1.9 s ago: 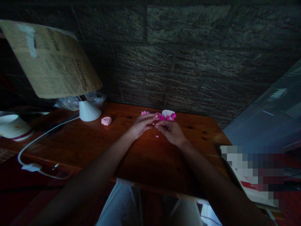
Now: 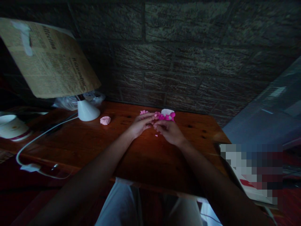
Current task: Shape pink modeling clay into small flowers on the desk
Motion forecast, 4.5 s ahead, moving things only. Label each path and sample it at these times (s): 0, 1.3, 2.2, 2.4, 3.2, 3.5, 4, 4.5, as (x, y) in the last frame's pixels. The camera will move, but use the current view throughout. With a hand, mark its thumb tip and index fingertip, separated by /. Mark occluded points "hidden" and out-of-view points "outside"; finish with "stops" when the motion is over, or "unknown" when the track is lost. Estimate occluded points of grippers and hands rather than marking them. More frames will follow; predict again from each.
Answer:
right hand: (154, 126)/(152, 129) (155, 125)/(152, 126) (154, 124)/(152, 122) (154, 125)/(151, 124) (153, 126)/(149, 127) (153, 127)/(150, 128) (152, 128)/(149, 129) (152, 125)/(152, 133)

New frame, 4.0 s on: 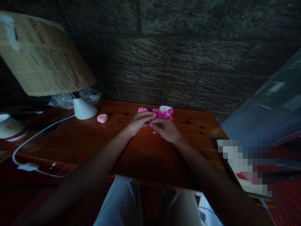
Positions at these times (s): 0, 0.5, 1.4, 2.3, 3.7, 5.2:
right hand: (150, 125)/(147, 126) (150, 122)/(150, 130) (152, 122)/(147, 123) (149, 120)/(150, 122) (150, 122)/(149, 119) (150, 120)/(150, 123)

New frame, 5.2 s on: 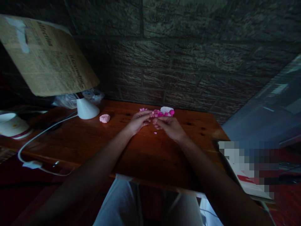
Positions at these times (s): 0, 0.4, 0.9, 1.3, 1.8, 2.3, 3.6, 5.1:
right hand: (152, 120)/(152, 123) (152, 124)/(151, 123) (152, 123)/(152, 122) (153, 122)/(153, 118) (153, 122)/(151, 120) (152, 120)/(151, 120) (152, 121)/(151, 122) (158, 114)/(156, 114)

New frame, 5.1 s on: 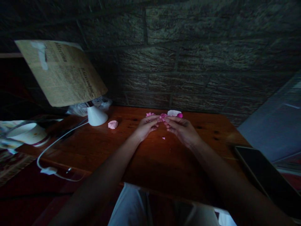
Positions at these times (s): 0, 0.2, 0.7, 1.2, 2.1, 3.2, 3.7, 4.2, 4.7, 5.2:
right hand: (166, 120)/(164, 119) (164, 122)/(162, 120) (165, 122)/(164, 120) (164, 123)/(164, 122) (166, 119)/(166, 119) (166, 120)/(164, 121) (164, 122)/(163, 122) (162, 123)/(162, 126) (164, 122)/(164, 122) (162, 124)/(164, 123)

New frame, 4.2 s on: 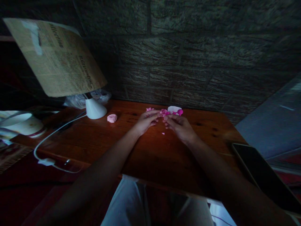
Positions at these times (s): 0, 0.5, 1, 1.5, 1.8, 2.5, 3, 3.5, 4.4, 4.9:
right hand: (163, 117)/(162, 121) (165, 117)/(164, 117) (163, 118)/(164, 118) (166, 116)/(165, 113) (165, 117)/(166, 113) (165, 116)/(167, 114) (164, 119)/(164, 114) (165, 117)/(164, 114) (167, 115)/(166, 115) (168, 113)/(166, 114)

